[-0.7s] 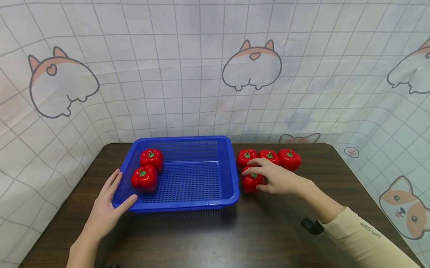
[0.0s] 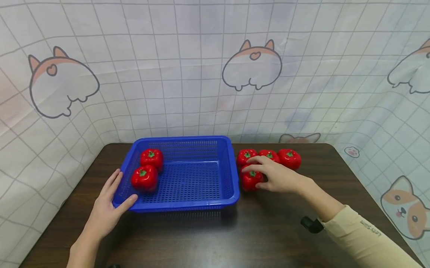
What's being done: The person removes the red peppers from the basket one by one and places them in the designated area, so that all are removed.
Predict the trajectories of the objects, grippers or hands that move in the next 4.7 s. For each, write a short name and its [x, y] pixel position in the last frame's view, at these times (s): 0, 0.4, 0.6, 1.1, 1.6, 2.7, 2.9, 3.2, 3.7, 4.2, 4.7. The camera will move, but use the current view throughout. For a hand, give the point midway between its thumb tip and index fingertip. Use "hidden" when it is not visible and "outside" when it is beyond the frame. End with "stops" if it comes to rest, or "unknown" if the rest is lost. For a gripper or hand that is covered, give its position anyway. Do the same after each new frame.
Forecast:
red bell pepper: [144, 178] [144, 178] [144, 178] [144, 178] [144, 178] [144, 178] [144, 179] [144, 181] [146, 182] [150, 184] [157, 185]
right hand: [248, 178] [244, 168] [241, 164] [221, 155] [198, 154] [151, 176] [150, 177] [149, 182] [148, 183] [148, 183] [158, 186]

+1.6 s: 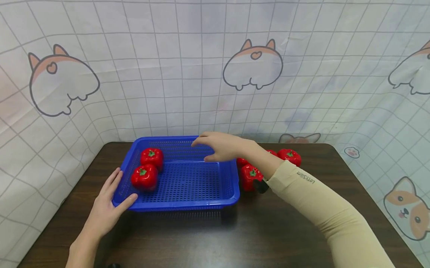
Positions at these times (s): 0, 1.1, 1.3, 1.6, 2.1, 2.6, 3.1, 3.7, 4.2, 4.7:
red bell pepper: [144, 177] [144, 177] [145, 179] [144, 180] [146, 181] [150, 184] [157, 184] [166, 185] [178, 181] [186, 174]
right hand: [199, 154] [151, 175] [150, 177] [150, 181] [148, 182] [149, 182] [158, 185] [167, 186] [178, 181] [186, 176]

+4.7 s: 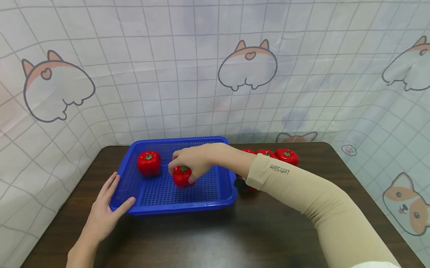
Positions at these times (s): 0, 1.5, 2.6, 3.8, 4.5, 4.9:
red bell pepper: [183, 176] [225, 157] [263, 156] [276, 181] [271, 178] [271, 177]
right hand: [182, 177] [222, 159] [259, 154] [271, 181] [268, 176] [267, 175]

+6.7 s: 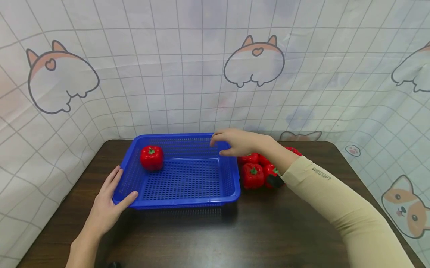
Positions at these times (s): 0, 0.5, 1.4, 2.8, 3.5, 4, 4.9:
red bell pepper: [152, 158] [152, 158] [152, 158] [154, 158] [153, 159] [154, 159] [173, 165]
right hand: [215, 150] [200, 147] [166, 157] [158, 157] [152, 160] [152, 158] [170, 163]

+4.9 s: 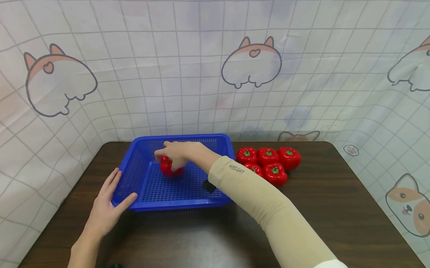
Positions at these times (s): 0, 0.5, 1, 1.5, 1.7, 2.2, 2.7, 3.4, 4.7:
red bell pepper: [171, 166] [176, 158] [187, 153] [201, 147] [208, 146] [229, 145] [262, 143] [295, 153] [303, 177]
right hand: [168, 164] [174, 159] [185, 154] [198, 147] [204, 147] [224, 146] [256, 144] [288, 152] [295, 175]

